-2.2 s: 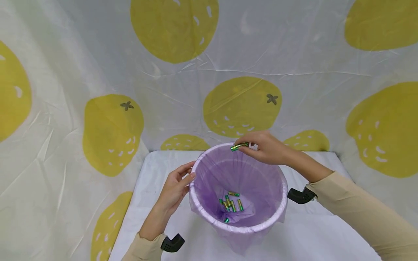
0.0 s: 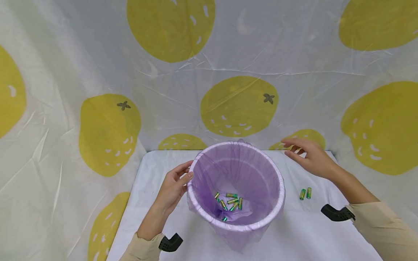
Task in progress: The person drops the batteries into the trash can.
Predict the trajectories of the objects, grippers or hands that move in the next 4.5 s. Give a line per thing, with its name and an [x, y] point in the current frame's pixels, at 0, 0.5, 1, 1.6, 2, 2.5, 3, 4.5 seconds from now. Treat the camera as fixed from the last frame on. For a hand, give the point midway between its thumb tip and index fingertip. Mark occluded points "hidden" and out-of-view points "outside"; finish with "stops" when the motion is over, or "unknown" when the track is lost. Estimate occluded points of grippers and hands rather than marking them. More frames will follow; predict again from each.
right hand: [289, 149] [293, 151] [297, 153] [301, 161] [303, 163] [306, 170] [309, 178] [319, 192]

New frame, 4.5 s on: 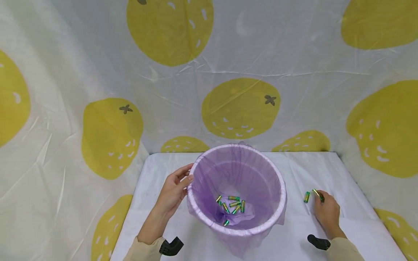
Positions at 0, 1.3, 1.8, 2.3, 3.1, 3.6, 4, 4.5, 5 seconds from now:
green and gold battery: [317, 194] [317, 183] [311, 175] [309, 167] [288, 151] [271, 148] [257, 148] [240, 149] [222, 217]
right hand: [324, 195] [322, 184] [317, 176] [313, 169] [294, 153] [276, 151] [261, 151] [245, 150] [253, 147]

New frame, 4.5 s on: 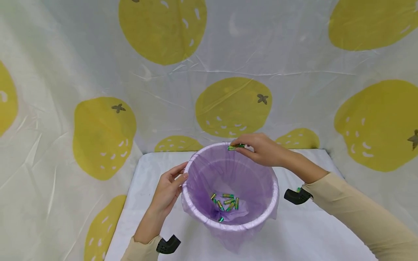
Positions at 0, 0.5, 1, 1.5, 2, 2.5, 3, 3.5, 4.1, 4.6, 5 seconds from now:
green and gold battery: [234, 147] [218, 214] stops
right hand: [239, 148] [247, 145] [259, 148] [271, 149] [283, 153] [292, 156] [295, 162] [300, 170] [304, 187] [303, 193] [303, 192]

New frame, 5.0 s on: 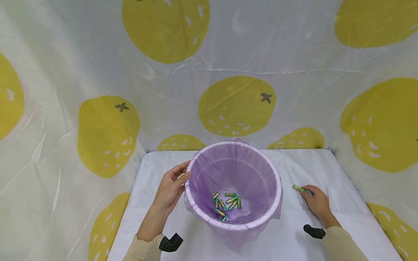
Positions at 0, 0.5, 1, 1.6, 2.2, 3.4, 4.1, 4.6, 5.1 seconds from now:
green and gold battery: [299, 189] [300, 187] [300, 181] [297, 172] [293, 164] [286, 156] [282, 151] [276, 149] [267, 150]
right hand: [307, 192] [307, 189] [307, 183] [304, 173] [299, 165] [292, 159] [288, 154] [282, 152] [273, 153]

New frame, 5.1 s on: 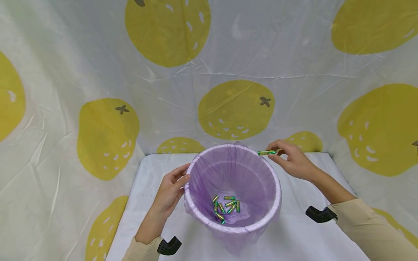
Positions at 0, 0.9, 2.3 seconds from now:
green and gold battery: [266, 153] [251, 153] [216, 197]
right hand: [273, 155] [258, 155] unknown

